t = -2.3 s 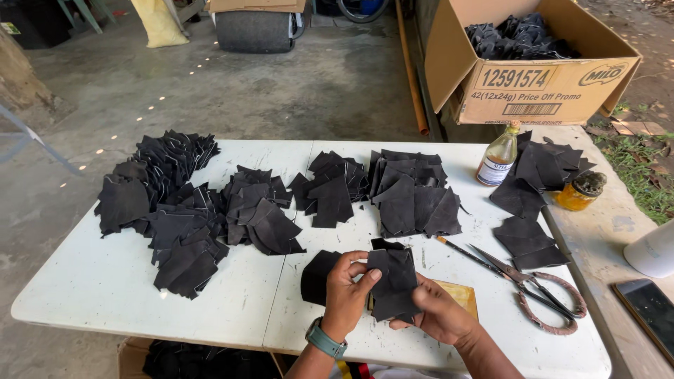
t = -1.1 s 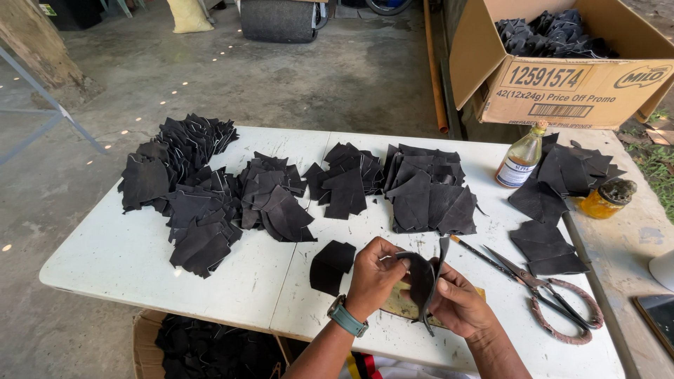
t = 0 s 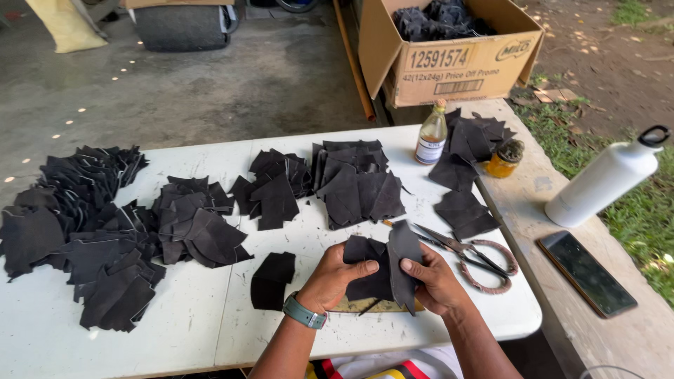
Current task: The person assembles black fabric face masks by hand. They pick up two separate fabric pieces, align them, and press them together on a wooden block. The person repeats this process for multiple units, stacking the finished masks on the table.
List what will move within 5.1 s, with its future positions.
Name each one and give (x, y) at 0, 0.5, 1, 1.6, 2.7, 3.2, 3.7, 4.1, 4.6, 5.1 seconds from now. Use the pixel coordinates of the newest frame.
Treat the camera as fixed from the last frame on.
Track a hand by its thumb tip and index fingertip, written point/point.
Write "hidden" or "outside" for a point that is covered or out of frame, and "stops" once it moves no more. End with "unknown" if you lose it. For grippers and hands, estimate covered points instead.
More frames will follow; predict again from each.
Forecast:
squarish black fabric piece: (365, 267) (408, 251) (377, 272) (351, 253) (345, 257) (344, 258) (357, 252) (351, 261) (373, 271) (374, 271)
pointed black fabric piece: (403, 263) (434, 254) (410, 273) (426, 294) (400, 285) (401, 287) (414, 276) (414, 273) stops
left hand: (374, 265)/(376, 249) (394, 346)/(393, 312) (380, 266)/(383, 255) (359, 246)/(358, 240) (383, 276)/(376, 275) (383, 276)/(377, 274) (353, 245)/(336, 221) (349, 243)/(347, 238) (364, 256)/(363, 240) (364, 254)/(362, 239)
right hand: (404, 261)/(397, 247) (425, 257)/(427, 241) (406, 280)/(402, 262) (415, 296)/(419, 283) (427, 260)/(412, 260) (410, 282)/(407, 255) (414, 274)/(415, 255) (415, 269)/(417, 249) stops

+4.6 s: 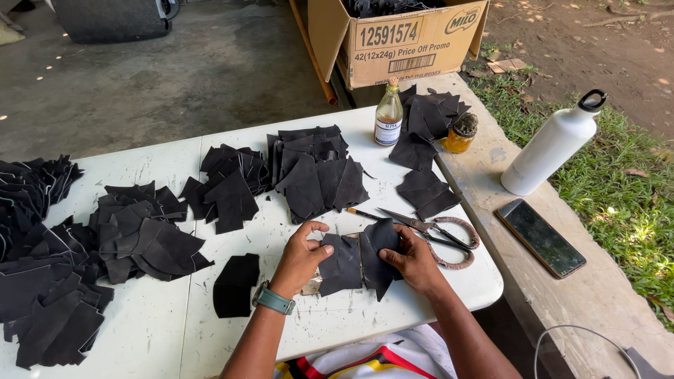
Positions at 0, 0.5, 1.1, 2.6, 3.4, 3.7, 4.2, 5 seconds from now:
squarish black fabric piece: (340, 263) (341, 263) (342, 262) (340, 267) (348, 263) (351, 257) (353, 251) (351, 252)
pointed black fabric piece: (380, 257) (380, 256) (380, 256) (377, 259) (391, 259) stops
left hand: (330, 249)/(328, 232) (330, 247)/(327, 231) (331, 246)/(327, 231) (350, 241)/(349, 238) (350, 268)/(359, 250) (360, 265)/(359, 238) (367, 265)/(362, 235) (370, 263)/(362, 240)
right hand: (379, 253)/(380, 232) (379, 251)/(380, 231) (379, 252)/(380, 233) (376, 256)/(383, 228) (382, 255)/(383, 234) (380, 274)/(388, 231) (381, 269)/(390, 230) (380, 268)/(387, 233)

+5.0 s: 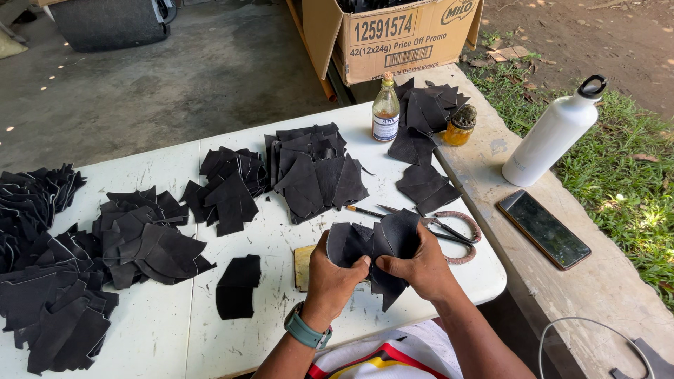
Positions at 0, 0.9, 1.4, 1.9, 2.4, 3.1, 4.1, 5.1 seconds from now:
squarish black fabric piece: (349, 248) (346, 265) (346, 250) (347, 277) (349, 272) (350, 260) (346, 230) (346, 225)
pointed black fabric piece: (395, 254) (390, 264) (389, 262) (390, 268) (388, 267) (387, 269) (388, 232) (399, 220)
left hand: (368, 259)/(360, 237) (359, 258)/(354, 235) (362, 258)/(357, 235) (358, 263)/(363, 250) (359, 246)/(357, 226) (360, 246)/(349, 221) (360, 250)/(363, 236) (366, 256)/(351, 229)
right hand: (378, 263)/(384, 229) (378, 259)/(380, 246) (373, 259)/(376, 250) (382, 267)/(378, 246) (375, 256)/(374, 247) (372, 253)/(373, 254) (420, 244)/(386, 233) (377, 256)/(380, 253)

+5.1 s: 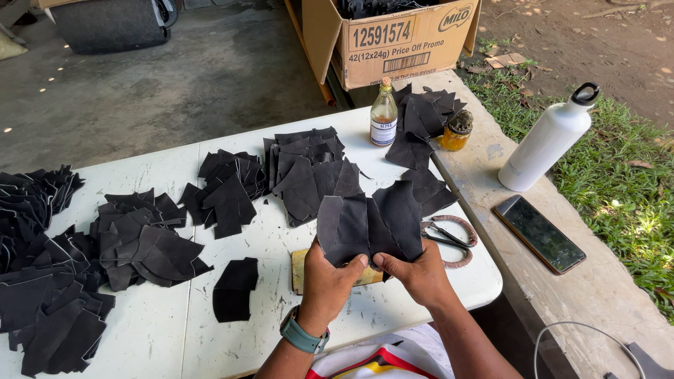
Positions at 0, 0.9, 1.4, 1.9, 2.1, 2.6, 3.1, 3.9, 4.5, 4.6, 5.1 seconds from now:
squarish black fabric piece: (344, 227) (356, 225) (352, 230) (343, 247) (346, 248) (343, 246) (345, 250) (340, 248) stops
pointed black fabric piece: (397, 223) (410, 220) (393, 225) (375, 239) (374, 237) (371, 235) (373, 239) (368, 237) stops
left hand: (364, 258)/(350, 231) (374, 243)/(373, 233) (364, 247)/(347, 222) (354, 265)/(344, 245) (354, 269)/(351, 253) (355, 269)/(350, 251) (355, 270)/(348, 249) (352, 267)/(343, 243) stops
right hand: (376, 258)/(378, 256) (389, 247)/(391, 228) (378, 248)/(383, 244) (376, 296)/(379, 246) (370, 295)/(368, 246) (376, 295)/(372, 246) (371, 297)/(367, 248) (363, 287)/(363, 250) (369, 283)/(371, 249) (365, 285)/(365, 243) (361, 282)/(359, 244)

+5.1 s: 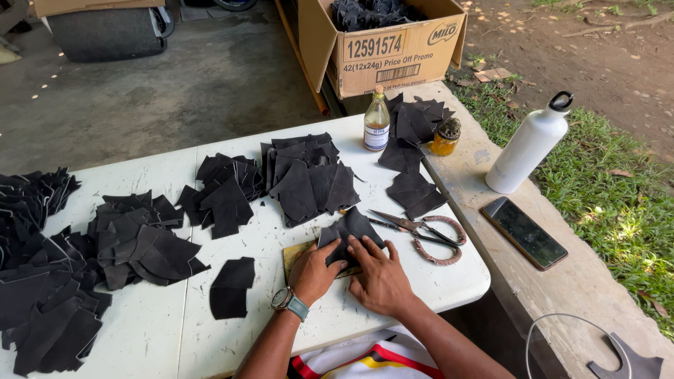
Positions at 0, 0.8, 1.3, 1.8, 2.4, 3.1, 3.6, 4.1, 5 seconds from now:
squarish black fabric piece: (333, 242) (335, 242) (331, 252) (331, 254) (336, 269) (333, 278) (329, 276) (327, 280) (327, 266)
pointed black fabric piece: (361, 231) (362, 231) (365, 234) (364, 242) (377, 261) (371, 275) (355, 255) (356, 258) (360, 253)
left hand: (345, 264)/(338, 240) (347, 263)/(337, 239) (331, 253)/(318, 218) (329, 251)/(332, 235) (336, 249)/(343, 234) (342, 249)/(340, 240) (334, 253)/(328, 252) (334, 255)/(329, 251) (318, 237)/(319, 226)
right hand: (355, 277)/(354, 240) (363, 278)/(360, 236) (375, 253)/(390, 223) (386, 239)/(388, 217) (366, 249)/(364, 216) (352, 256)/(352, 241) (351, 280)/(346, 236) (352, 283)/(347, 238) (363, 248)/(363, 237)

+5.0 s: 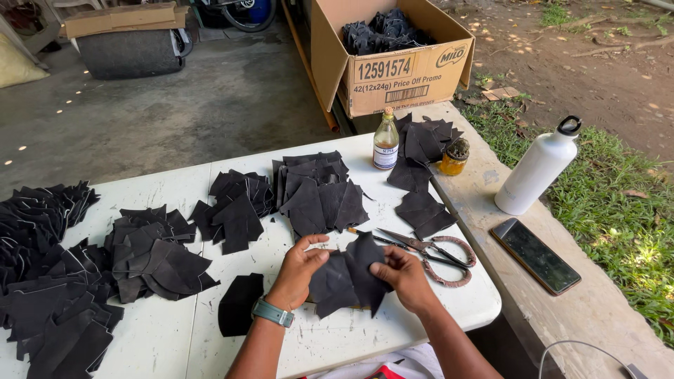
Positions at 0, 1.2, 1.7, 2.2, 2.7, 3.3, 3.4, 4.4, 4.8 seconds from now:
squarish black fabric piece: (334, 284) (342, 300) (338, 295) (311, 285) (324, 274) (331, 282) stops
pointed black fabric piece: (368, 272) (363, 264) (364, 265) (334, 257) (359, 260) (364, 271) stops
yellowish wooden block: (337, 295) (337, 295) (337, 295) (351, 292) (326, 275) (326, 275) (326, 275) (308, 280) (308, 284)
thin black glue brush: (386, 241) (386, 241) (386, 241) (386, 241) (389, 237) (392, 235) (391, 236) (355, 243) (348, 249)
left hand: (325, 255)/(327, 243) (336, 286)/(333, 270) (338, 290)/(335, 270) (307, 269)/(304, 255) (322, 257)/(323, 245) (332, 262)/(333, 252) (333, 263)/(333, 253) (320, 267)/(309, 244) (299, 263)/(295, 248)
right hand: (371, 266)/(371, 254) (354, 313)/(350, 262) (348, 313)/(346, 270) (359, 321)/(360, 302) (396, 244)/(390, 235) (403, 254)/(398, 246) (402, 253)/(399, 248) (359, 288)/(360, 255) (360, 288)/(362, 254)

